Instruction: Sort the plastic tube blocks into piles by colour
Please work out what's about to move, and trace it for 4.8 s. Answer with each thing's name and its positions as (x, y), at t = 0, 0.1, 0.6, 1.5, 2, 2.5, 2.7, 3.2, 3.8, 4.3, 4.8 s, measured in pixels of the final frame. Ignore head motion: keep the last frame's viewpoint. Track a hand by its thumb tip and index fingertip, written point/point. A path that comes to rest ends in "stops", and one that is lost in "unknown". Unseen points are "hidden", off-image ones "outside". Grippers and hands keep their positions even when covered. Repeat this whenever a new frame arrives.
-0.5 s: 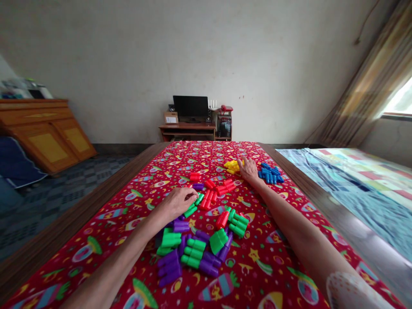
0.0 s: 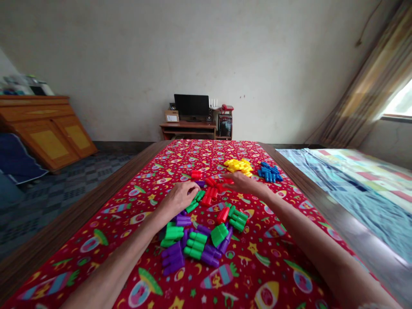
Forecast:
red tube block: (223, 186) (225, 187) (241, 187) (248, 190) (251, 193) (251, 193) (251, 193) hidden hidden hidden hidden
red tube block: (210, 196) (210, 196) (210, 196) (214, 199) (217, 194) (246, 185) (247, 187) hidden hidden hidden hidden
red tube block: hidden hidden hidden hidden hidden (214, 195) (216, 192) (236, 187) hidden hidden hidden
red tube block: (223, 215) (223, 215) (223, 215) (223, 215) (223, 215) (223, 215) (223, 215) (223, 215) (223, 215) (215, 207) (231, 185)
green two-tube block: (230, 209) (230, 209) (230, 209) (230, 209) (230, 209) (230, 209) (230, 209) (230, 209) (228, 213) (226, 217) (238, 196)
left hand: (197, 189)/(200, 193) (200, 187)/(204, 189) (211, 197)/(213, 184) (208, 204)/(217, 197) (216, 200)/(215, 183) (215, 194)/(213, 188) (218, 196)/(215, 190) (219, 201)/(222, 195) (191, 193)/(196, 186) (193, 191)/(199, 184) (197, 188)/(202, 182)
right hand: (226, 183)/(221, 177) (227, 192)/(221, 186) (236, 193)/(233, 184) (250, 186)/(252, 189) (222, 202)/(214, 196) (248, 185)/(241, 182) (246, 180)/(241, 180) (239, 186)/(236, 187) (234, 205)/(230, 208) (220, 210)/(221, 212) (234, 188)/(243, 194)

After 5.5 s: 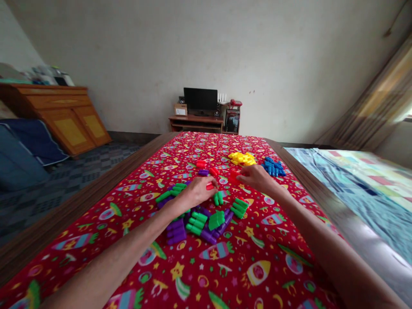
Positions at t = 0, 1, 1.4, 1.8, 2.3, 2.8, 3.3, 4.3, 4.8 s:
red tube block: (210, 185) (250, 173) hidden hidden hidden hidden hidden hidden hidden
red tube block: (213, 172) (213, 172) (213, 172) (213, 172) (214, 172) (230, 169) (242, 173) hidden hidden
red tube block: (201, 165) (201, 165) (201, 165) hidden hidden hidden (217, 174) (234, 172) hidden
left hand: (216, 190)/(216, 189) (219, 185)/(223, 181) (215, 183)/(220, 181) (203, 170)/(209, 167) (215, 177)/(217, 171) (236, 175)/(234, 174) (226, 165)/(226, 171) (220, 177)/(220, 175) (239, 208)/(238, 201)
right hand: (238, 177)/(242, 181) (248, 168)/(245, 168) (239, 174)/(237, 174) (243, 172)/(242, 177) (242, 166)/(240, 171) (235, 173)/(227, 169) (240, 168)/(240, 169) (243, 173)/(240, 167) (245, 166)/(243, 170)

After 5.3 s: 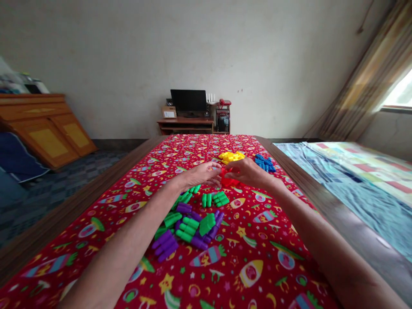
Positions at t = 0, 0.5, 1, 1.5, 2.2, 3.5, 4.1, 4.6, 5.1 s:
green three-tube block: (221, 199) (221, 199) (223, 197) (275, 181) (279, 186) (279, 186) (279, 186) hidden hidden
green two-tube block: (207, 200) (207, 200) (207, 200) (214, 205) (233, 187) (264, 180) (270, 185) hidden hidden
green tube block: (194, 189) hidden hidden hidden (205, 199) hidden hidden hidden hidden
green tube block: (169, 202) (169, 202) (169, 202) (169, 202) (169, 202) (169, 202) hidden hidden (178, 195)
left hand: (225, 172)/(222, 171) (199, 186)/(203, 182) (203, 192)/(207, 187) (209, 200)/(217, 188) (204, 200)/(209, 187) (180, 186)/(180, 184) (205, 188)/(201, 176) (195, 194)/(196, 186) (184, 198)/(188, 194)
right hand: (228, 176)/(225, 176) (240, 175)/(237, 174) (224, 199)/(221, 195) (273, 183)/(272, 178) (234, 191)/(231, 182) (265, 173)/(266, 178) (220, 193)/(213, 181) (260, 167)/(257, 167) (272, 166)/(271, 175)

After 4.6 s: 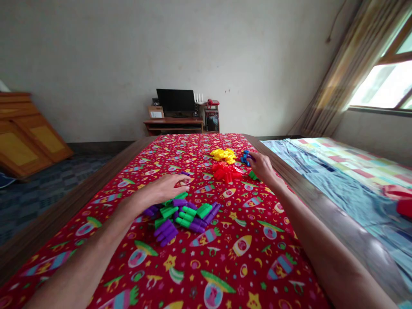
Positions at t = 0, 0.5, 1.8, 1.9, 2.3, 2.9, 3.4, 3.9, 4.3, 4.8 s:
green three-tube block: (205, 211) (205, 211) (205, 211) (205, 211) (205, 211) (205, 211) (203, 206) (223, 179) (269, 178) (267, 179)
green three-tube block: (185, 217) (185, 217) (185, 217) (185, 217) (185, 217) (185, 217) (185, 217) (185, 217) (188, 216) (208, 185)
green tube block: hidden (173, 190) (253, 174) (253, 175) (255, 174) hidden hidden hidden hidden hidden
purple two-tube block: (180, 203) (180, 203) hidden hidden hidden (222, 175) (213, 186) (203, 199) stops
left hand: (190, 187)/(190, 181) (180, 192)/(182, 189) (210, 187)/(211, 185) (210, 187)/(212, 186) (210, 187)/(211, 186) (194, 195)/(198, 187) (203, 206)/(201, 204) (196, 197)/(198, 196) (187, 221)/(193, 211) (209, 191)/(211, 180)
right hand: (247, 161)/(245, 161) (257, 159)/(257, 167) (256, 175)/(251, 174) (257, 174)/(252, 175) (258, 165)/(259, 167) (225, 174)/(221, 170) (206, 193)/(204, 194) (227, 180)/(231, 185) (274, 178)/(270, 180) (230, 181)/(227, 184)

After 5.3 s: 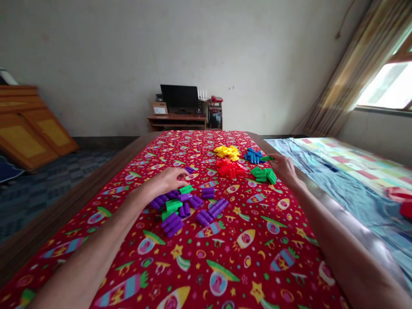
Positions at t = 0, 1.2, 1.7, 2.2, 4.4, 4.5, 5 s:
green tube block: (185, 190) (242, 165) (261, 168) hidden hidden hidden hidden
green tube block: (154, 194) (154, 194) (154, 194) (186, 171) hidden hidden hidden
green three-tube block: (174, 205) (174, 205) (174, 205) (174, 205) (195, 179) (202, 179) (210, 183)
green tube block: (167, 215) (167, 215) (167, 215) (167, 215) (191, 176) (198, 177) (232, 176)
left hand: (187, 183)/(190, 179) (213, 180)/(212, 173) (152, 188)/(155, 180) (189, 174)/(189, 167) (204, 186)/(199, 171) (213, 184)/(208, 172) (214, 180)/(215, 178)
right hand: (268, 160)/(265, 158) (246, 169)/(241, 166) (265, 165)/(263, 165) (244, 169)/(241, 172) (245, 170)/(241, 175) (228, 182)/(220, 178) (232, 182)/(233, 179)

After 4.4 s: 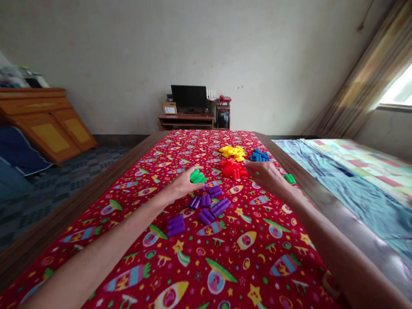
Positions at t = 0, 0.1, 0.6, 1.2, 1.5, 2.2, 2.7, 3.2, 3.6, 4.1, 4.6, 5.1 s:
green three-tube block: (198, 178) (206, 179) (213, 182) (215, 184) (213, 181) (216, 184) (247, 171) (265, 172) hidden hidden hidden hidden
green tube block: (194, 175) (202, 176) (235, 176) (287, 177) (287, 179) hidden hidden hidden hidden hidden hidden hidden
purple two-tube block: (215, 191) (215, 191) (215, 191) (215, 191) (215, 191) (215, 191) (215, 191) (215, 191) (215, 191) (241, 201) (262, 195) hidden
purple tube block: (221, 207) (221, 207) (221, 207) (221, 207) (221, 207) (221, 207) (221, 207) (221, 207) (221, 207) (221, 207) (220, 211) (234, 189)
purple tube block: hidden hidden hidden hidden hidden hidden hidden (200, 186) (200, 187) (201, 192) (207, 192) (214, 192)
left hand: (207, 185)/(203, 170) (216, 184)/(211, 172) (216, 180)/(218, 178) (217, 183)/(218, 178) (215, 180)/(215, 173) (217, 187)/(215, 177) (220, 185)/(218, 182) (192, 176)/(192, 174) (205, 190)/(208, 183) (205, 195)/(204, 192) (207, 192)/(206, 188) (217, 199)/(210, 195)
right hand: (248, 171)/(245, 176) (231, 182)/(223, 178) (235, 183)/(236, 179) (281, 171)/(288, 177) (289, 168)/(292, 170) (279, 167)/(276, 171) (248, 171)/(248, 175) (274, 165)/(271, 168) (227, 188)/(222, 189) (240, 199)/(241, 197) (227, 214)/(221, 209) (234, 196)/(234, 193)

